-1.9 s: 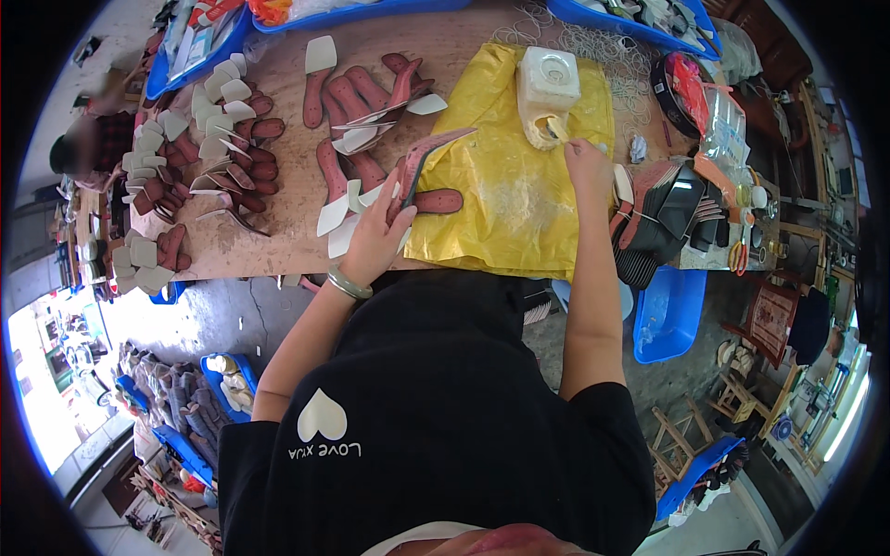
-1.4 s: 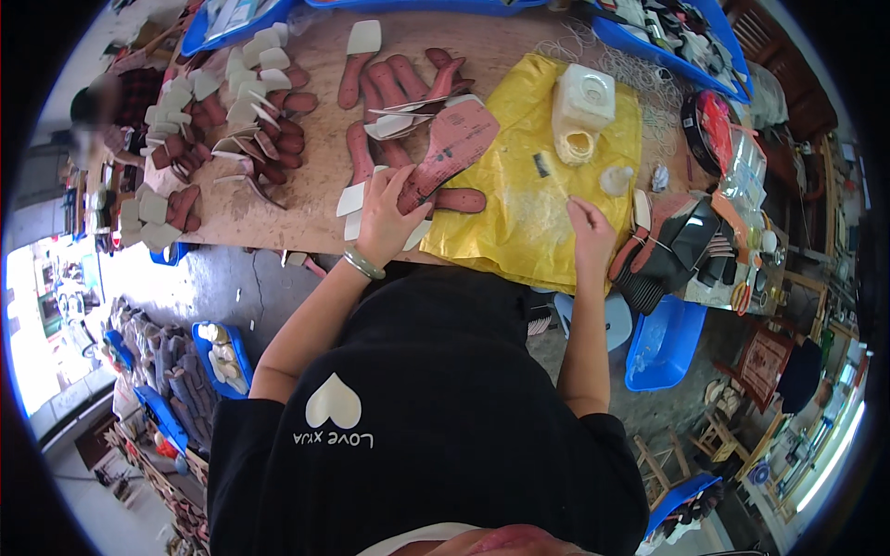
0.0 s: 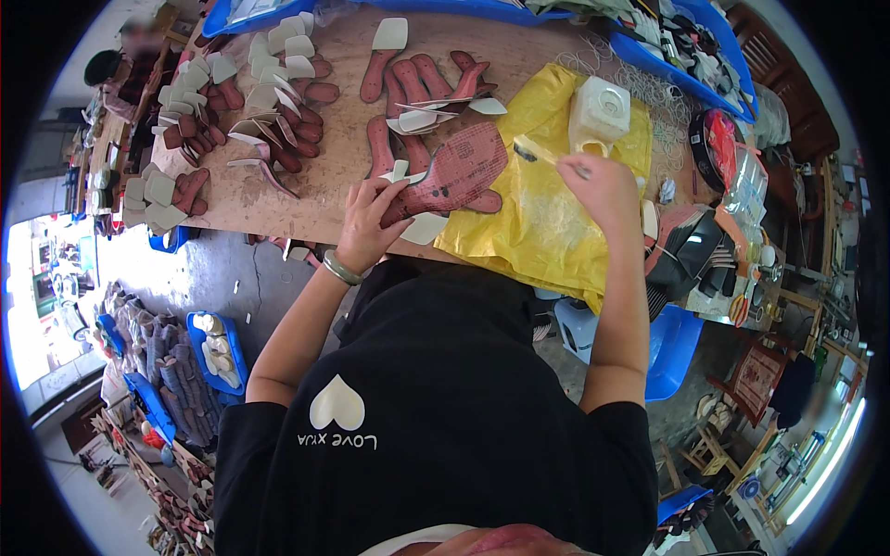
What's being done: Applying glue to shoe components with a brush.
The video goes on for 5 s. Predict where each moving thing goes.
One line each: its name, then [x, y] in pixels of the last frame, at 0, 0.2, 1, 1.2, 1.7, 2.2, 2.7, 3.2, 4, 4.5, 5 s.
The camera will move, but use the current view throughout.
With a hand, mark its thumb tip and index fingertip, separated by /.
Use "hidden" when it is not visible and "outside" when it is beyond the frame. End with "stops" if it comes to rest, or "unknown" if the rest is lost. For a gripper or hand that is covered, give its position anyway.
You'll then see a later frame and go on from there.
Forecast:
yellow glue brush: [542, 153] [520, 133] [487, 110] [435, 136] [500, 128] [472, 155] [398, 134] [400, 112] [563, 237] [601, 164] [583, 182]
red insole with white toe pad: [448, 174] [446, 178] [389, 169] [382, 173] [356, 166] [211, 206] [186, 209] [182, 199] stops
red insole with white toe pad: [381, 58] [381, 58] [381, 58] [381, 58] [381, 58] [381, 58] [381, 58] [381, 58] [372, 60] [397, 106] [488, 176]
left hand: [407, 222]/[407, 183] [406, 223]/[404, 183] [384, 210]/[377, 169] [379, 211]/[375, 170] [373, 217]/[358, 176] [280, 204]/[263, 193] [221, 210]/[220, 211] [212, 209]/[210, 221] [389, 89]/[381, 87] [371, 135]/[395, 138] [449, 187]/[478, 201]
right hand: [561, 169]/[564, 161] [553, 160]/[555, 153] [502, 138]/[504, 131] [473, 153]/[473, 144] [528, 138]/[531, 134] [512, 162]/[508, 156] [422, 141]/[426, 138] [416, 126]/[423, 122] [567, 277]/[567, 269] [608, 178]/[610, 179] [596, 200]/[597, 199]

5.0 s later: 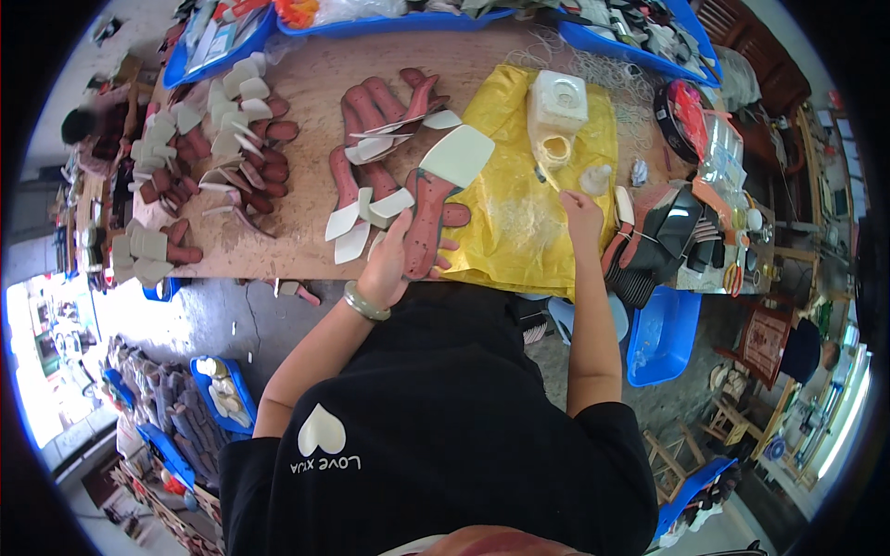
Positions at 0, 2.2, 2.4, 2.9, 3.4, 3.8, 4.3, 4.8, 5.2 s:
yellow glue brush: [549, 179] [489, 193] [529, 156] [483, 157] [464, 177] [455, 165] [492, 187] [407, 141] [405, 150]
red insole with white toe pad: [438, 195] [430, 183] [430, 191] [439, 210] [423, 206] [407, 209] [306, 207] [192, 275] [192, 258]
left hand: [406, 210]/[439, 219] [410, 234]/[394, 197] [404, 244]/[390, 203] [400, 251]/[398, 210] [391, 244]/[386, 205] [377, 249]/[369, 210] [326, 253]/[281, 217] [215, 260]/[215, 257] [210, 236]/[211, 240]
right hand: [565, 195]/[565, 194] [526, 210]/[525, 201] [551, 184]/[551, 176] [525, 177]/[522, 166] [501, 200]/[503, 197] [498, 183]/[501, 173] [523, 192]/[526, 186] [433, 151]/[439, 146] [428, 168]/[438, 163]

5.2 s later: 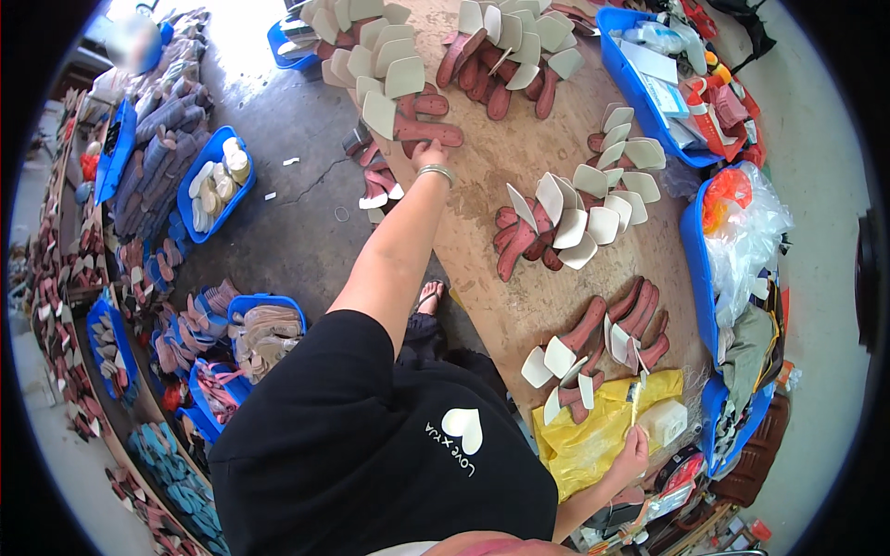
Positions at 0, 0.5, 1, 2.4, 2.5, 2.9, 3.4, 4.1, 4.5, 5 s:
yellow glue brush: [636, 403] [635, 414] [599, 462] [619, 455] [616, 462] [611, 446] [621, 448] [634, 445] stops
red insole with white toe pad: hidden hidden [639, 325] [609, 447] [609, 446] [609, 453] [613, 451] [618, 425] [616, 432] [614, 435]
left hand: [441, 140]/[434, 140] [457, 154]/[453, 159] [636, 327]/[648, 332] [602, 454]/[602, 450] [601, 454]/[600, 450] [601, 461]/[599, 457] [609, 455]/[607, 453] [593, 437]/[610, 413] [587, 438]/[612, 423] [587, 440]/[610, 426]
right hand: [633, 436]/[634, 432] [626, 443]/[627, 440] [587, 484]/[587, 480] [606, 471]/[605, 469] [605, 477]/[606, 474] [609, 470]/[612, 467] [611, 466]/[614, 464] [628, 455]/[626, 454] [618, 455]/[616, 455] [617, 457]/[620, 456]

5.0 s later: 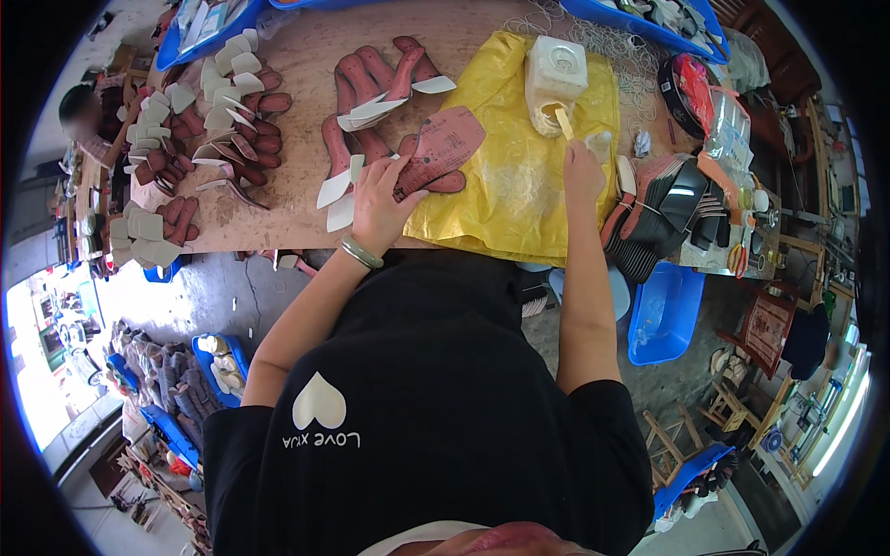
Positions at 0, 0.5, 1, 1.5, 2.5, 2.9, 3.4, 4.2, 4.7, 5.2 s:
yellow glue brush: [565, 125] [486, 159] [458, 160] [505, 133] [503, 112] [450, 125] [273, 129] [353, 114] [459, 123] [547, 194]
red insole with white toe pad: [437, 153] [416, 142] [407, 145] [406, 149] [400, 160] [323, 168] [206, 212] [190, 218] [176, 222] [176, 222]
left hand: [421, 193]/[407, 158] [409, 183]/[391, 150] [396, 188]/[381, 151] [393, 198]/[382, 160] [376, 204]/[372, 165] [323, 212]/[308, 180] [237, 239]/[207, 222] [205, 226]/[202, 234] [258, 169]/[252, 157] [395, 84]/[411, 81]
right hand: [567, 150]/[571, 146] [519, 188]/[512, 183] [506, 173]/[506, 161] [528, 167]/[528, 156] [514, 136]/[516, 130] [470, 131]/[474, 126] [292, 123]/[294, 115] [367, 133]/[380, 124] [473, 153]/[480, 148] [558, 219]/[559, 216]

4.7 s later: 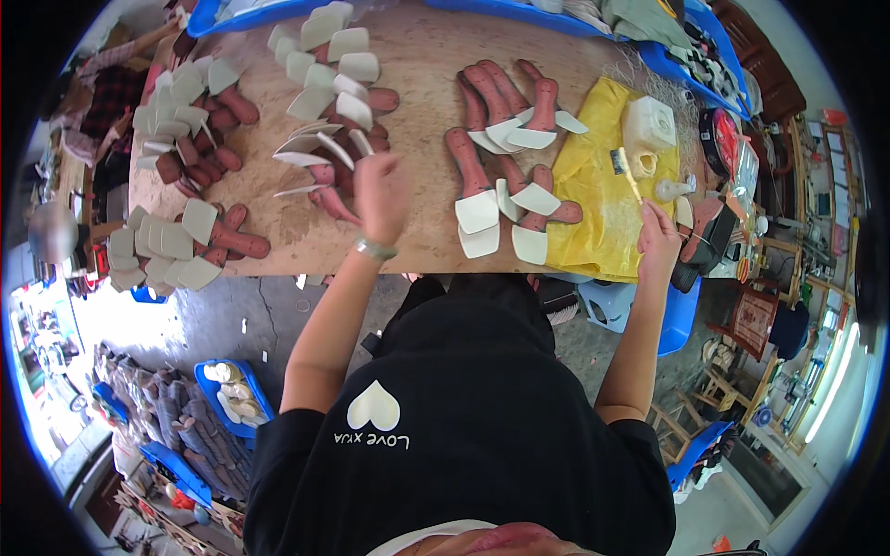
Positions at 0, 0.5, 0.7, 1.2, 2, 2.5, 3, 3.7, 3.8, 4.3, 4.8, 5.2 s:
yellow glue brush: [630, 178] [651, 232] [654, 203] [646, 169] [647, 172] [662, 178] [658, 172] [641, 202] [632, 206] [649, 181] [643, 185] [639, 185]
red insole with white toe pad: [541, 118] [517, 119] [494, 115] [567, 188] [619, 218] [593, 207] [584, 205] [592, 186] [592, 186] [588, 215] [595, 226] [580, 218]
left hand: [393, 175]/[391, 160] [524, 109]/[535, 109] [491, 94]/[502, 88] [573, 207]/[568, 203] [620, 229]/[618, 235] [592, 207]/[594, 211] [589, 214]/[580, 208] [582, 223]/[572, 194] [581, 224]/[573, 195] [566, 252]/[566, 217] [568, 260]/[579, 225] [559, 254]/[564, 221]
right hand: [646, 208]/[643, 202] [660, 253]/[657, 250] [662, 223]/[660, 220] [652, 184]/[651, 187] [653, 198]/[653, 192] [664, 194]/[663, 189] [665, 188]/[664, 186] [655, 222]/[652, 216] [652, 232]/[649, 224] [666, 203]/[663, 196] [667, 202]/[662, 194] [655, 200]/[653, 193]

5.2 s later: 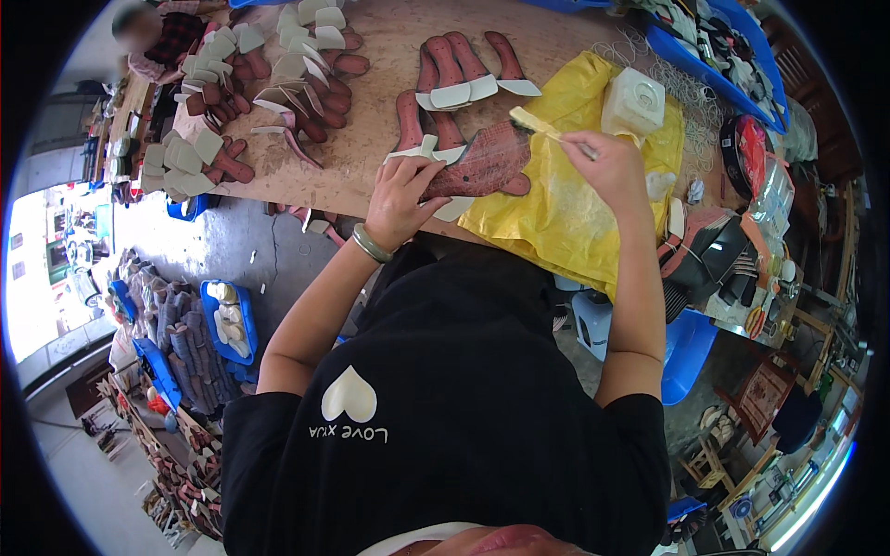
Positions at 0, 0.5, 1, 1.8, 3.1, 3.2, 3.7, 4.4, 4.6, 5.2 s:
yellow glue brush: [541, 128] [511, 110] [440, 85] [407, 79] [559, 186] [580, 196] [628, 151] [631, 159] [583, 156] [631, 161]
red insole with white toe pad: [473, 165] [432, 153] [292, 130] [237, 173] hidden hidden hidden hidden hidden hidden
red insole with white toe pad: [448, 72] [448, 72] [448, 72] [448, 72] [449, 77] [448, 80] [417, 75] [537, 162] [539, 170] [512, 145]
left hand: [443, 201]/[442, 163] [402, 194]/[393, 157] [299, 172]/[268, 155] [251, 166]/[249, 166] [442, 76]/[462, 64] [439, 73]/[456, 63] [421, 92]/[418, 87] [523, 176]/[533, 181] [524, 182]/[535, 189] [500, 183]/[494, 158]
right hand: [566, 149]/[566, 141] [537, 121]/[540, 113] [467, 91]/[470, 86] [429, 92]/[437, 87] [570, 215]/[574, 213] [593, 222]/[596, 220] [635, 165]/[636, 167] [615, 184]/[619, 178] [599, 182]/[600, 177] [639, 174]/[639, 175]

